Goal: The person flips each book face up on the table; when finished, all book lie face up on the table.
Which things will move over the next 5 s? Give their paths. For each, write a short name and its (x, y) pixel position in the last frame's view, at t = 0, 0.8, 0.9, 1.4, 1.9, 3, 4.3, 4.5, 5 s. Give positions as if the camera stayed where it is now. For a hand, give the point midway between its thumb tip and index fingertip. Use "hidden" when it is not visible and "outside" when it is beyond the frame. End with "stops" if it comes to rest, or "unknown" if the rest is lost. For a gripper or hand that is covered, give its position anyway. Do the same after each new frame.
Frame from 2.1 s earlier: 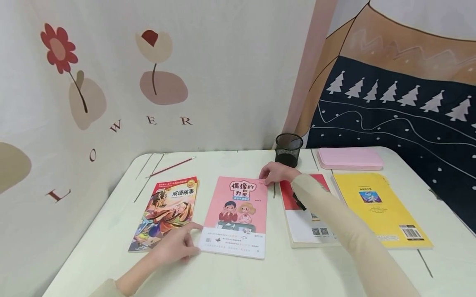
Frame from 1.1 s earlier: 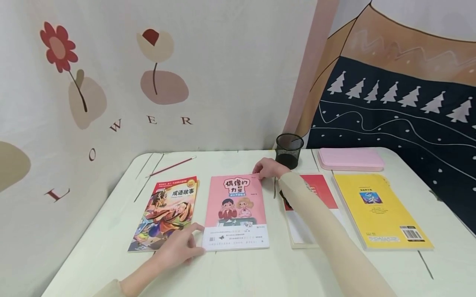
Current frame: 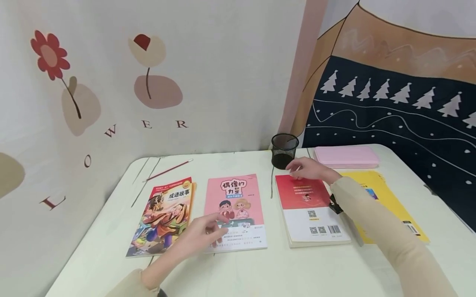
red and white book: (310, 208) (310, 208) (310, 208) (310, 208) (310, 208) (310, 208) (313, 205) (313, 204) (310, 198)
left hand: (222, 228) (248, 220) (251, 222) (272, 229) (283, 226) (285, 228) (284, 229) (285, 228) (279, 218)
right hand: (283, 173) (306, 170) (307, 170) (308, 175) (308, 175) (309, 175) (318, 171) (317, 170) (317, 165)

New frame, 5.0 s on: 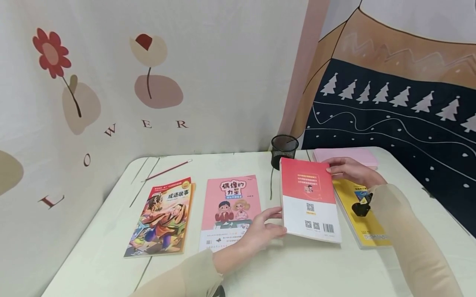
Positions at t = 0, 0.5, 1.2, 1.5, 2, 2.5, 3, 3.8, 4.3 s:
red and white book: (309, 199) (312, 195) (317, 195) (317, 194) (317, 194) (310, 189) (302, 185) (300, 188) (300, 193)
left hand: (279, 219) (276, 217) (282, 224) (283, 226) (287, 226) (283, 225) (281, 223) stops
right hand: (317, 167) (322, 161) (322, 151) (319, 148) (322, 146) (322, 145) (319, 144) (313, 148) (309, 153)

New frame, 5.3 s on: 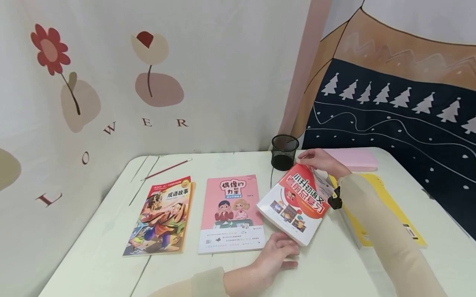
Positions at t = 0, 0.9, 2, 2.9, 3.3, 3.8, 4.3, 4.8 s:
left hand: (288, 244) (314, 263) (273, 221) (268, 221) (268, 221) (270, 224) (270, 222) (270, 220)
right hand: (293, 159) (275, 171) (296, 171) (313, 183) (312, 183) (306, 180) (299, 177) (300, 178)

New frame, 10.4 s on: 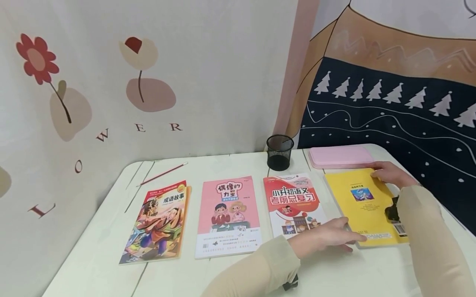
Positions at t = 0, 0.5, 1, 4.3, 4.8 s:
yellow book: (368, 205) (371, 202) (377, 201) (382, 181) (385, 182)
left hand: (356, 231) (359, 228) (362, 236) (342, 214) (352, 219)

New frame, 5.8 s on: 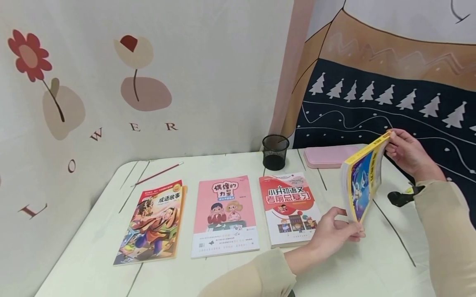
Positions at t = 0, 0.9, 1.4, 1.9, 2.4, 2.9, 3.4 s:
yellow book: (364, 179) (360, 189) (359, 194) (360, 198) (360, 200) (359, 203) (362, 203)
left hand: (351, 221) (346, 219) (347, 225) (351, 228) (360, 235) (354, 236) (330, 206)
right hand: (385, 133) (375, 150) (369, 157) (367, 163) (361, 165) (370, 170) (387, 183)

